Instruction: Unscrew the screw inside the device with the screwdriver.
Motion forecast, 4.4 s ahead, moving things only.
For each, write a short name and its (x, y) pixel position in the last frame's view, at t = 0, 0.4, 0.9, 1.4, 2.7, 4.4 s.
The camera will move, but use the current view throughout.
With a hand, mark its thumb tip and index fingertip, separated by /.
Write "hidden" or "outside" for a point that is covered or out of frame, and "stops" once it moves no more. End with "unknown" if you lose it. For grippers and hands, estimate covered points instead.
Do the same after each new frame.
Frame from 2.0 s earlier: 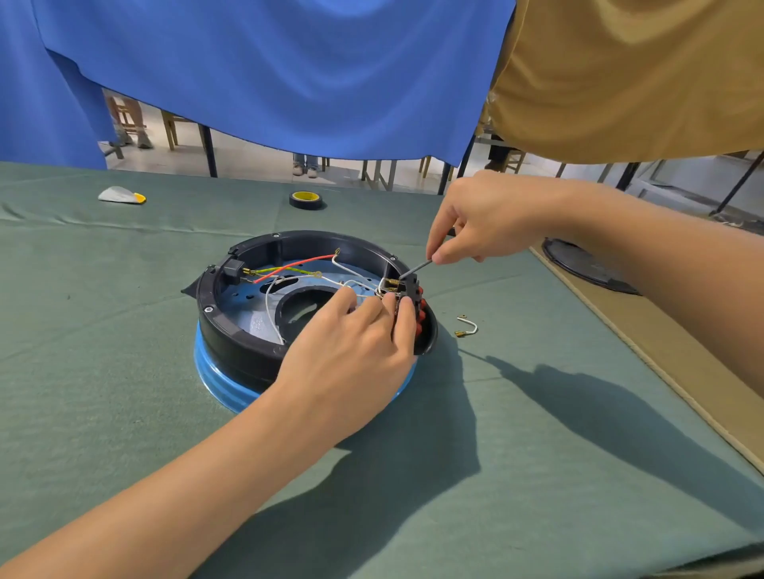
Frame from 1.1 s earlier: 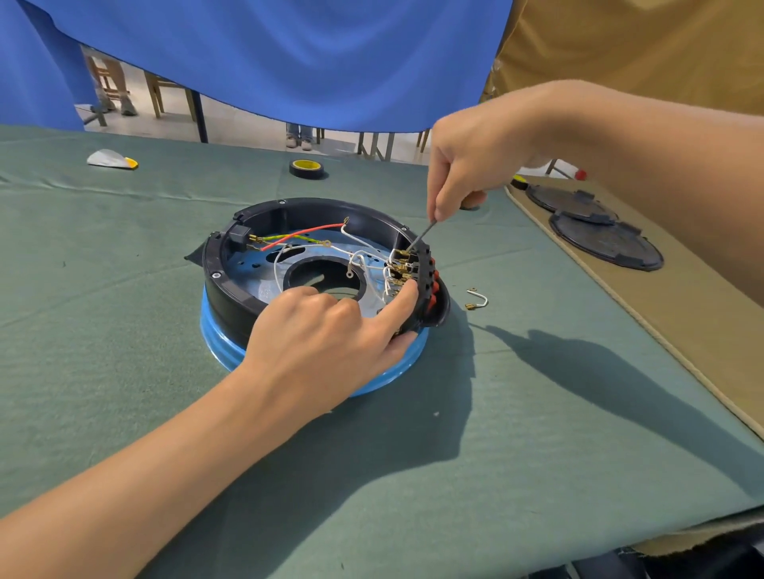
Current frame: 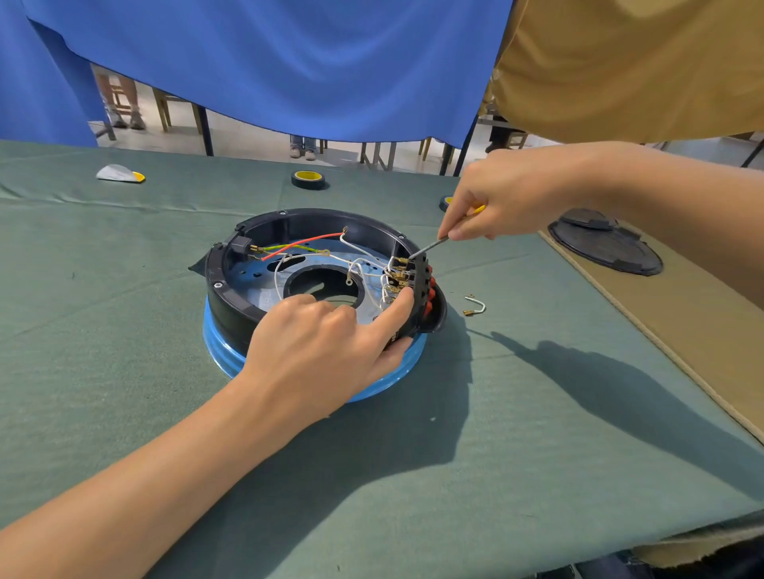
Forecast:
yellow-handled screwdriver: (454, 232) (430, 230) (440, 239) (447, 231) (428, 239) (429, 260)
left hand: (393, 322)/(387, 293) (394, 324)/(385, 293) (394, 323)/(385, 292) (391, 322)/(383, 292) (393, 326)/(384, 295) (399, 302)/(363, 292)
right hand: (444, 230)/(435, 243) (428, 226)/(417, 235) (431, 228)/(436, 245) (441, 239)/(427, 242) (430, 234)/(426, 245) (441, 249)/(440, 273)

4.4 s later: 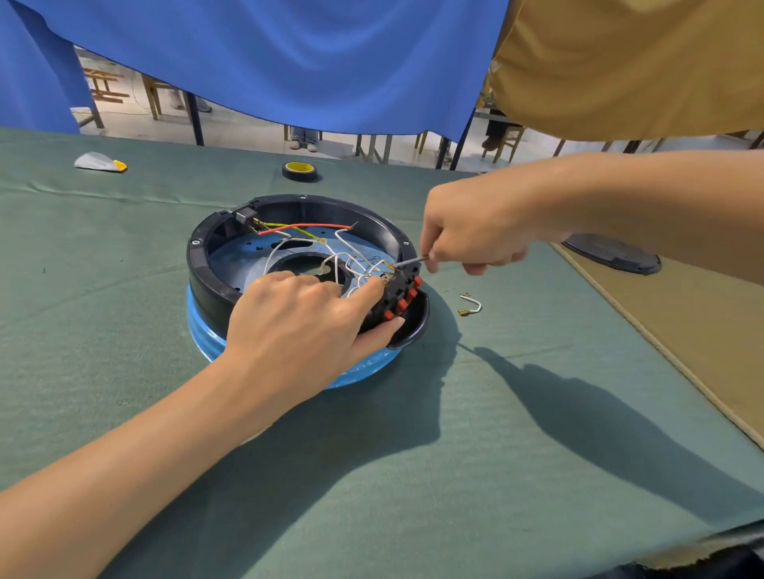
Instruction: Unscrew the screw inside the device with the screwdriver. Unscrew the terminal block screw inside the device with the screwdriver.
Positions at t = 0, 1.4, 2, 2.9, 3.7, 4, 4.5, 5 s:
yellow-handled screwdriver: (424, 259) (396, 259) (364, 217) (459, 212) (472, 263) (459, 277) (436, 255) (436, 233)
round black and blue appliance: (304, 286) (300, 287) (302, 286) (303, 286) (342, 290) (342, 296) (324, 340) (319, 331)
short white wire with brass terminals: (356, 249) (356, 249) (340, 237) (429, 197) hidden hidden hidden (459, 297)
left hand: (391, 303)/(354, 292) (390, 300)/(348, 295) (387, 301)/(351, 288) (389, 303)/(350, 290) (457, 313)/(400, 299) (342, 244)/(322, 259) (375, 292)/(335, 268) (331, 290)/(314, 247)
right hand: (437, 248)/(435, 273) (423, 246)/(437, 264) (344, 249)/(367, 251) (424, 226)/(438, 240) (448, 257)/(462, 281) (411, 264)/(435, 291) (404, 279)/(405, 270) (403, 249)/(419, 237)

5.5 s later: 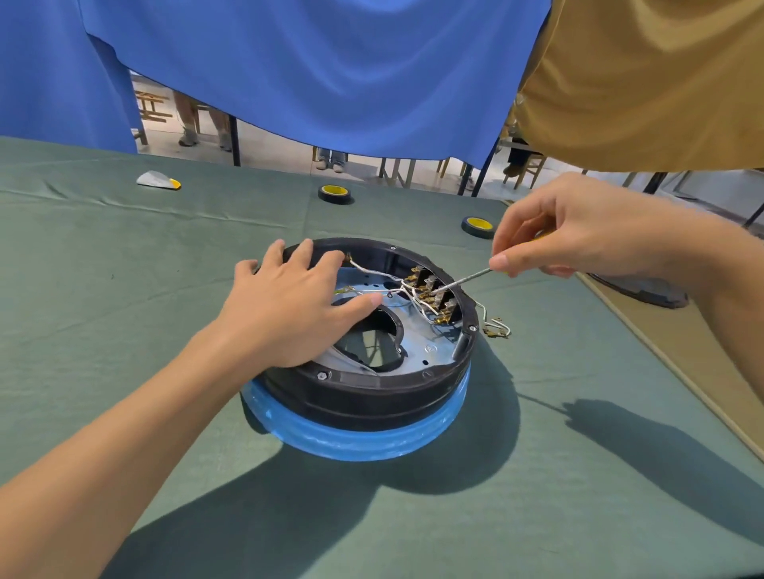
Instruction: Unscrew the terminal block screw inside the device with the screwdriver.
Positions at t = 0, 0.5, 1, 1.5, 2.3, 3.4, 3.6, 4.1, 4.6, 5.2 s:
yellow-handled screwdriver: (492, 269) (476, 269) (479, 280) (483, 278) (490, 265) (478, 269) (489, 265) (467, 271) (486, 272) (476, 275)
left hand: (380, 292)/(341, 261) (384, 297)/(337, 268) (389, 302)/(346, 259) (379, 298)/(339, 259) (383, 323)/(349, 256) (384, 318)/(347, 257) (382, 316)/(346, 258) (383, 318)/(348, 257) stops
right hand: (487, 266)/(495, 265) (467, 256)/(480, 264) (470, 265)/(479, 277) (472, 262)/(477, 274) (483, 256)/(495, 274) (466, 257)/(479, 269) (472, 255)/(485, 270) (453, 260)/(470, 279) (470, 259)/(479, 273) (462, 273)/(471, 279)

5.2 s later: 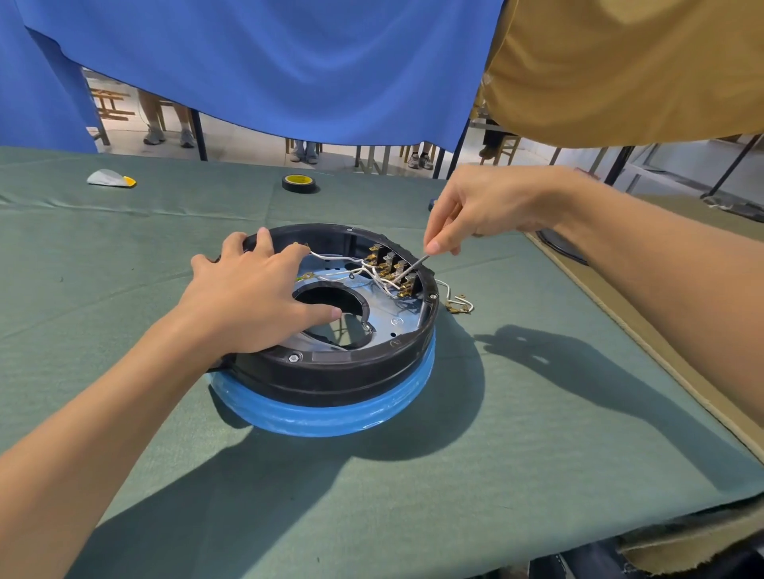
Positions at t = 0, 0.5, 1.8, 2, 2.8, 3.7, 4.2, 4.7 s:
yellow-handled screwdriver: (430, 253) (461, 238) (450, 253) (437, 256) (424, 263) (448, 252) (430, 260) (445, 249)
left hand: (343, 304)/(308, 243) (325, 258)/(304, 226) (414, 346)/(366, 326) (412, 343)/(369, 320) (412, 344)/(367, 323) (411, 344)/(368, 321) (410, 343)/(368, 320) (392, 355)/(361, 332)
right hand: (417, 252)/(425, 257) (438, 223)/(454, 241) (434, 237)/(456, 262) (429, 244)/(441, 252) (426, 243)/(453, 247) (429, 236)/(450, 259) (415, 249)/(430, 266) (427, 234)/(438, 255)

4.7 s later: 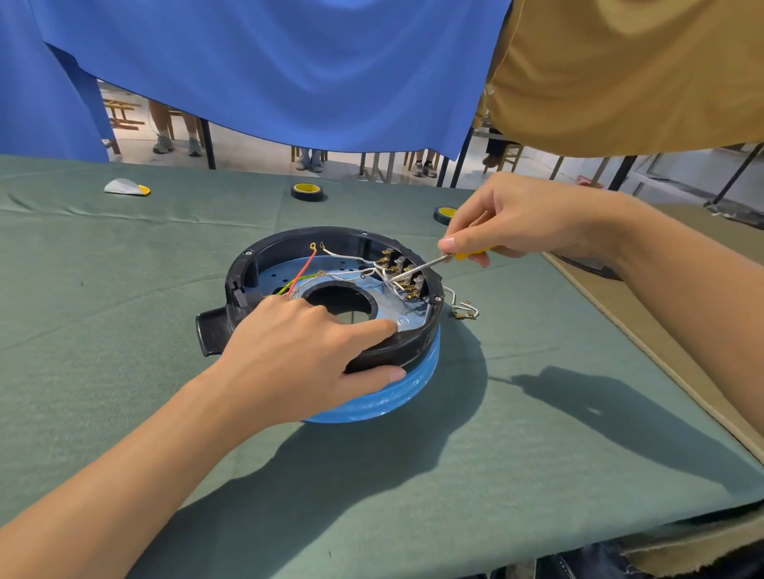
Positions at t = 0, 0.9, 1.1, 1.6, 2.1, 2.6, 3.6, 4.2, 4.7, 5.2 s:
yellow-handled screwdriver: (451, 255) (423, 250) (424, 250) (428, 246) (428, 247) (435, 250) (429, 254) (431, 235) (414, 242) (409, 243)
left hand: (400, 358)/(370, 336) (354, 276)/(304, 271) (353, 306)/(326, 258) (352, 314)/(337, 256) (351, 314)/(313, 293) (351, 314)/(312, 302) (350, 311)/(316, 292) (350, 310)/(312, 296) stops
right hand: (434, 242)/(444, 261) (416, 236)/(425, 244) (414, 235)/(425, 247) (420, 237)/(424, 248) (422, 236)/(430, 250) (427, 241)/(434, 254) (421, 243)/(431, 264) (416, 218)/(432, 240) (406, 225)/(426, 244) (406, 223)/(428, 233)

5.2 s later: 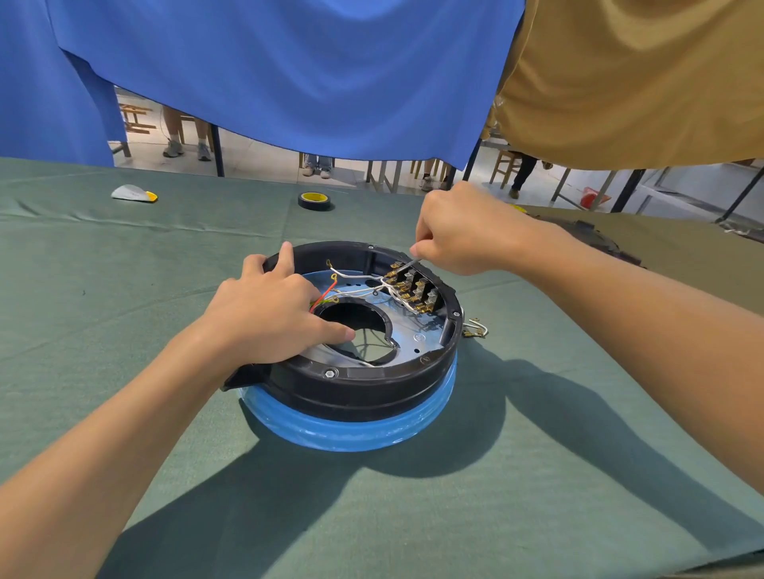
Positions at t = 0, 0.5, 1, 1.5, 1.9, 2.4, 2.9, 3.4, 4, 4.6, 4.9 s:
yellow-handled screwdriver: (418, 259) (425, 257) (442, 257) (423, 264) (437, 256) (430, 262) (432, 274) (425, 241) (403, 274) (480, 178) (502, 260)
bent white wire with brass terminals: (366, 277) (366, 277) (366, 277) (366, 277) (366, 277) (366, 277) (366, 277) (366, 277) (395, 287) (446, 173) (493, 253)
left hand: (356, 329)/(317, 312) (356, 332)/(323, 310) (355, 332)/(324, 306) (355, 331)/(322, 306) (355, 332)/(324, 303) (356, 331)/(320, 303) (355, 333)/(324, 303) (356, 326)/(324, 306) (320, 290)/(323, 301) (335, 301)/(331, 295) (342, 312)/(332, 299)
right hand: (416, 238)/(438, 250) (420, 248)/(427, 256) (431, 246)/(444, 265) (413, 251)/(436, 267) (428, 249)/(437, 266) (421, 245)/(437, 266) (422, 266)/(431, 282) (413, 241)/(423, 259) (411, 293)/(405, 296) (454, 221)/(453, 213) (490, 286)/(485, 276)

